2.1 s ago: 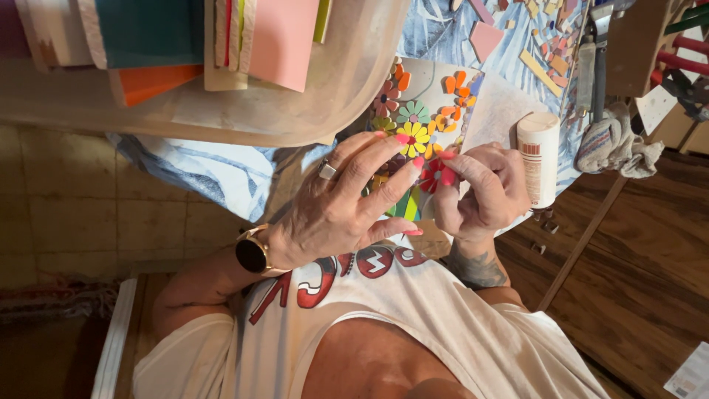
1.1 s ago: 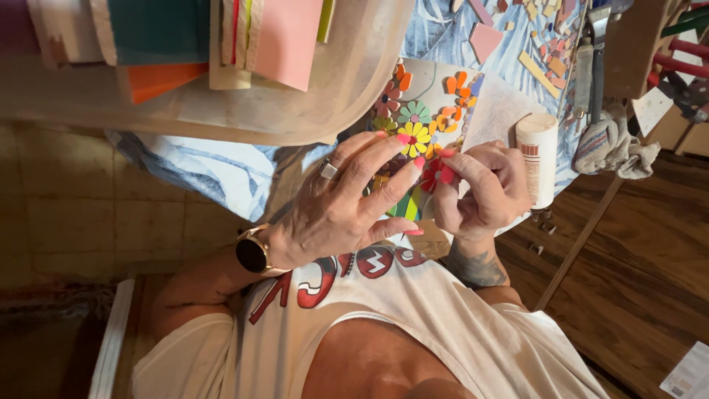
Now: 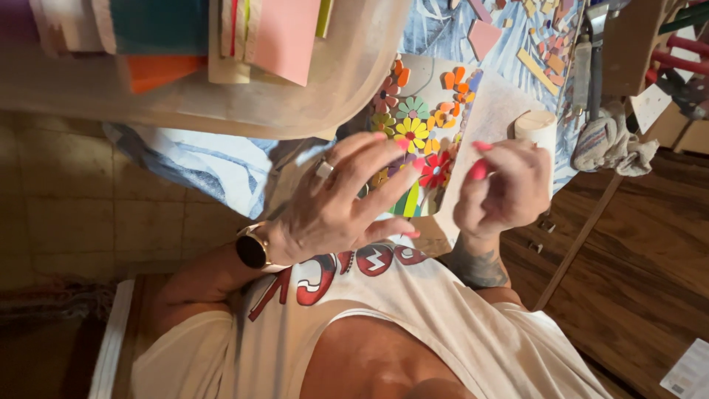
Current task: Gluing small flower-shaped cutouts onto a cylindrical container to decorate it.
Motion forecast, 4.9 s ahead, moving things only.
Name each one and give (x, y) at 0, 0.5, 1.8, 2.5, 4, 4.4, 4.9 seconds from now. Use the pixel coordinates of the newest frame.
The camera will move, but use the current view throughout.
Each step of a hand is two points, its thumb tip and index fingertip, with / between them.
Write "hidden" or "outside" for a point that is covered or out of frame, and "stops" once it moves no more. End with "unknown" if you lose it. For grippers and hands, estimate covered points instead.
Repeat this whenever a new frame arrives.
left hand: (412, 239)/(414, 167) (373, 246)/(377, 218) (368, 222)/(363, 218) (367, 237)/(352, 193) (331, 205)/(327, 176) stops
right hand: (485, 163)/(482, 149) (509, 134)/(511, 125) (429, 240)/(429, 234) outside (456, 119)/(472, 98) (453, 121)/(466, 101) (457, 120)/(463, 104)

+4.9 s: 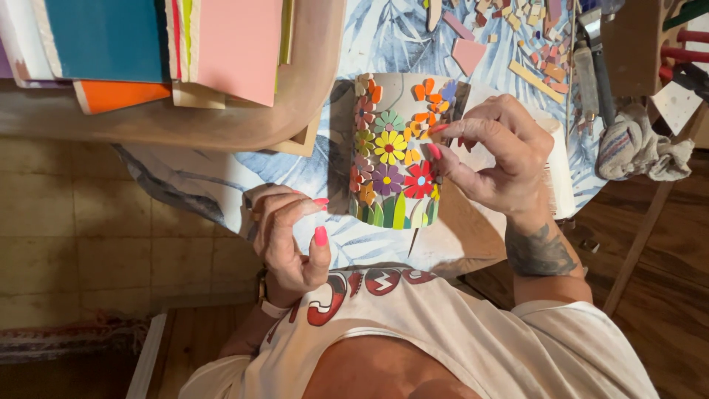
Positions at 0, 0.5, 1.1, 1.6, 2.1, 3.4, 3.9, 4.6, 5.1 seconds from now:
small yellow-orange petal cutout: (425, 135) (425, 138) (433, 143) (473, 238) (486, 325) hidden hidden hidden (504, 290)
left hand: (317, 231)/(318, 206) (317, 229)/(318, 207) (319, 230)/(317, 205) (378, 283)/(374, 262) (497, 326)/(483, 324) (459, 307)/(474, 263) (454, 302)/(470, 260) (453, 305)/(468, 260) (495, 293)/(509, 282)
right hand: (437, 144)/(441, 128) (437, 142)/(442, 127) (443, 148)/(453, 137) (479, 241)/(493, 235) (482, 317)/(493, 316) (488, 246)/(497, 253) (469, 222)/(478, 223) (497, 251)/(494, 239) (517, 298)/(512, 292)

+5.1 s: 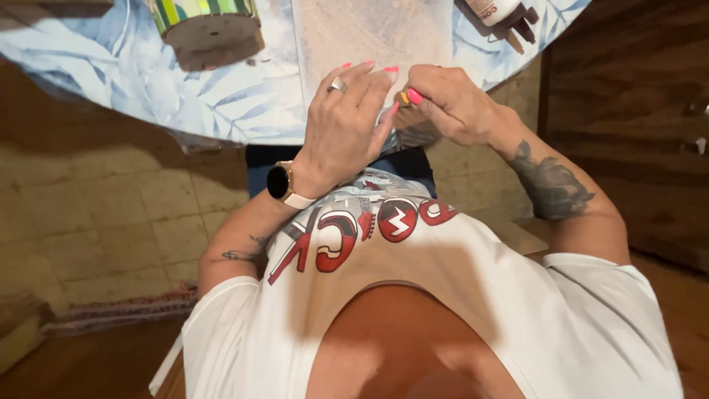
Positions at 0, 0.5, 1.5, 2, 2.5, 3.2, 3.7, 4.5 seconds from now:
small yellow-orange petal cutout: (403, 98) (402, 103) hidden hidden hidden hidden (402, 89) (383, 97)
left hand: (390, 103)/(393, 76) (396, 101)/(388, 104) (383, 154)/(378, 99) (382, 155)/(379, 97) (378, 155)/(377, 99) (383, 157)/(379, 100) (376, 118)/(374, 84) (374, 109)/(379, 89)
right hand: (414, 97)/(427, 103) (411, 97)/(423, 107) (379, 44)/(390, 49) (417, 78)/(424, 76) (357, 38)/(368, 43) (374, 40)/(384, 47) (409, 79)/(413, 99) (389, 88)/(395, 114)

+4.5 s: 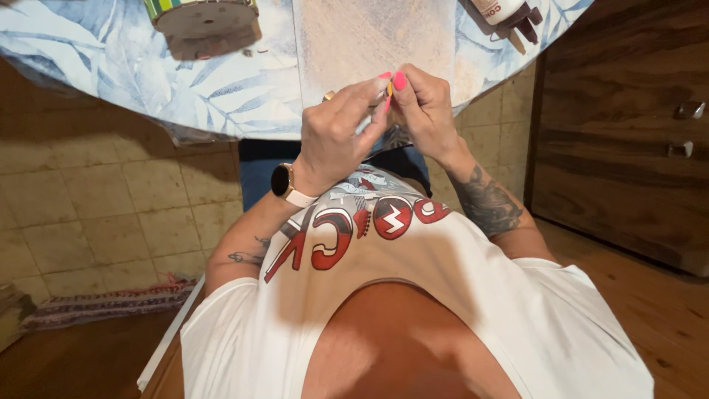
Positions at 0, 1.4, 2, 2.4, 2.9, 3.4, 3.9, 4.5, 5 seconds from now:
small yellow-orange petal cutout: (390, 88) hidden (376, 92) (377, 91) hidden hidden hidden (365, 67) hidden
left hand: (380, 99)/(386, 79) (370, 145)/(355, 99) (370, 100)/(369, 74) (371, 102)/(369, 87) (371, 138)/(358, 99) (371, 139)/(357, 100) (365, 140)/(354, 101) (355, 86)/(362, 54) (360, 87)/(361, 68)
right hand: (396, 78)/(401, 105) (334, 57)/(347, 56) (384, 89)/(387, 98) (381, 87)/(389, 103) (356, 64)/(369, 65) (397, 85)/(403, 72) (407, 66)/(402, 62) (374, 61)/(375, 80) (373, 67)/(378, 84)

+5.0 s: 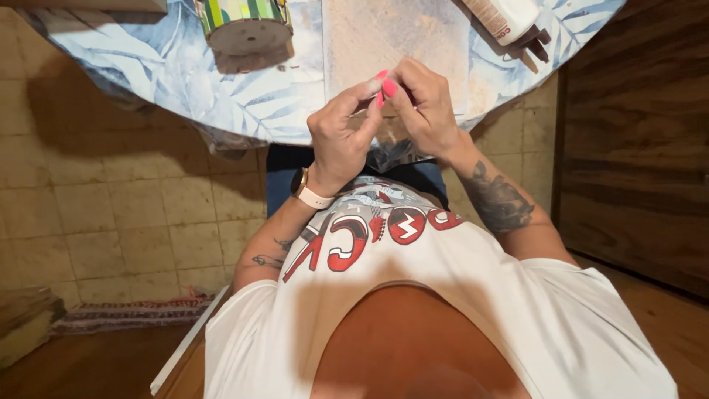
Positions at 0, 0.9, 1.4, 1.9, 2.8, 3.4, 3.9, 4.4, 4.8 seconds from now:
small yellow-orange petal cutout: hidden hidden hidden hidden (392, 38) (393, 39) (399, 55) (396, 64) (385, 62)
left hand: (377, 98)/(377, 82) (382, 153)/(374, 114) (379, 156)/(374, 117) (393, 119)/(385, 75) (397, 44)/(395, 22) (397, 47)/(398, 22) (394, 62)/(401, 34) (387, 66)/(399, 43) (384, 62)/(390, 44)
right hand: (388, 80)/(393, 97) (422, 108)/(428, 104) (347, 37)/(364, 37) (446, 56)/(448, 57) (404, 30)/(391, 64) (414, 37)/(387, 61) (404, 45)/(407, 65) (401, 50)/(398, 67) (393, 52)/(390, 75)

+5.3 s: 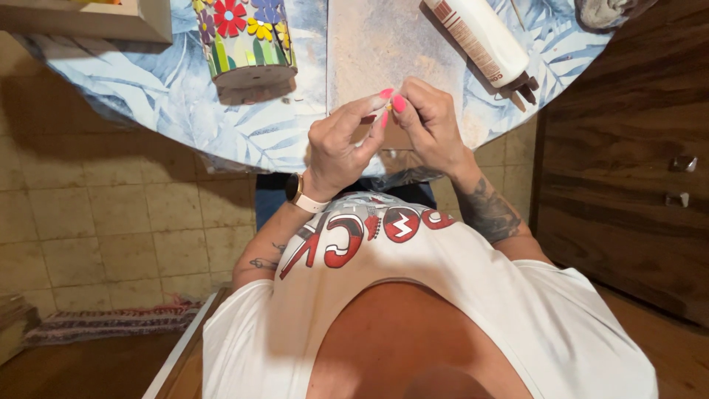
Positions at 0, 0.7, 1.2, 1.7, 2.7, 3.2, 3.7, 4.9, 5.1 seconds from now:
small yellow-orange petal cutout: (389, 107) (384, 111) (382, 113) hidden hidden hidden (378, 150) hidden hidden
left hand: (386, 115)/(384, 100) (377, 118)/(379, 108) (376, 121)/(377, 113) (373, 183)/(363, 151) (376, 181)/(366, 147) (378, 167)/(371, 141) (371, 155)/(375, 143) (389, 151)/(388, 148) (393, 147)/(391, 145)
right hand: (394, 99)/(397, 123) (390, 103)/(393, 125) (386, 105)/(393, 131) (349, 126)/(357, 121) (346, 126)/(355, 121) (399, 137)/(413, 141) (382, 144)/(391, 155) (398, 147)/(393, 137) (404, 151)/(390, 133)

